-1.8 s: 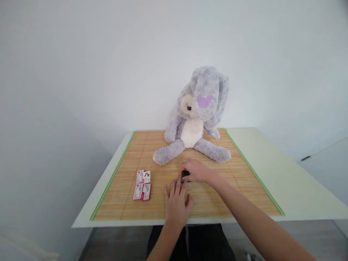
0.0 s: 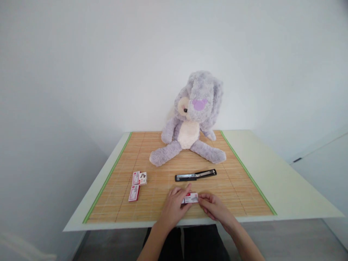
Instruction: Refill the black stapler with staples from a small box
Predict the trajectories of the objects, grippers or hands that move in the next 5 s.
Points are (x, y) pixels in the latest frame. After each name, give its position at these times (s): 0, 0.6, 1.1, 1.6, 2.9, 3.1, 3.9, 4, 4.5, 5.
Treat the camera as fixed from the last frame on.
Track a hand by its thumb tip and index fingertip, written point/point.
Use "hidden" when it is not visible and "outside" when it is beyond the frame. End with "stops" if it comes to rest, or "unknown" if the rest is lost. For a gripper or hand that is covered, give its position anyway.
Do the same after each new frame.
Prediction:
black stapler: (196, 175) (196, 175) (196, 175) (196, 175) (196, 177) (196, 178) (197, 183) stops
red and white staple box: (191, 198) (193, 196) (182, 198) (186, 197) (190, 198) stops
silver strip of staples: hidden (185, 197) (188, 195) (191, 192) (190, 194) (187, 182) (185, 185) (186, 185) (186, 184) hidden
left hand: (191, 207)/(192, 186) (181, 205)/(180, 195) (181, 205)/(181, 194) (181, 204)/(180, 195) (181, 185)/(179, 174) (182, 187)/(181, 179) (182, 191)/(182, 183) stops
right hand: (199, 198)/(199, 202) (200, 200)/(197, 190) (186, 196)/(185, 198) (196, 195)/(195, 195) (190, 197)/(189, 194) (190, 185)/(189, 183) (190, 186)/(190, 181) (193, 187)/(193, 185) (194, 190)/(191, 184) (207, 177)/(206, 174)

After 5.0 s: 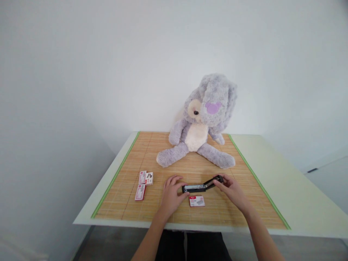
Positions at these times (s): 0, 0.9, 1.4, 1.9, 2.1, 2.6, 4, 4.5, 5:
black stapler: (204, 186) (197, 185) (207, 185) (206, 191) (199, 192) stops
red and white staple box: (197, 201) (197, 201) (197, 205) (185, 196) (192, 198) stops
red and white staple box: (142, 177) (142, 177) (142, 177) (142, 177) (142, 177) (142, 177) (142, 177) (141, 176) (160, 183)
left hand: (188, 194)/(188, 185) (186, 190)/(186, 181) (200, 211)/(202, 196) (191, 208)/(188, 189) (197, 211)/(194, 193) (199, 214)/(195, 190) (148, 195)/(140, 189) (145, 182)/(138, 177) (162, 191)/(155, 181)
right hand: (215, 181)/(214, 178) (202, 189)/(202, 186) (209, 188)/(211, 186) (206, 194)/(206, 192) (200, 195)/(200, 193) (200, 196)/(200, 192) unknown

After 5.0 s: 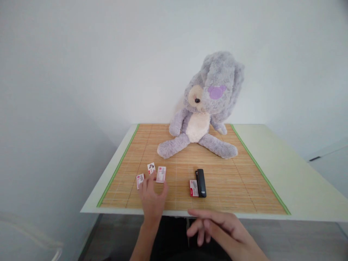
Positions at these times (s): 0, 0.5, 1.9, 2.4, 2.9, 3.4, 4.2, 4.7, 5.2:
black stapler: (201, 183) (200, 183) (200, 182) (200, 182) (200, 182) (199, 182) (199, 182) (199, 181) (214, 178)
red and white staple box: (161, 174) (192, 187) (194, 187) (194, 187) hidden hidden hidden hidden hidden
red and white staple box: (140, 181) (140, 181) (141, 182) (191, 186) (193, 187) (193, 187) (193, 187) (192, 187) (208, 181)
small white box with black picture: (151, 168) (151, 168) (151, 168) (151, 168) (151, 168) (152, 169) (191, 172) (191, 172) (205, 169)
left hand: (163, 182)/(156, 172) (195, 195)/(190, 180) (142, 189)/(139, 175) (193, 197)/(193, 179) (199, 200)/(198, 179) (145, 165)/(145, 166) (189, 168)/(189, 169) (185, 177)/(184, 170) (213, 187)/(200, 171)
right hand: (209, 221)/(191, 215) (203, 198)/(202, 182) (199, 197)/(201, 181) (199, 197)/(199, 180) (199, 197)/(200, 179) (197, 197)/(199, 179) (197, 197)/(197, 179) (197, 198)/(198, 178) (217, 194)/(210, 181)

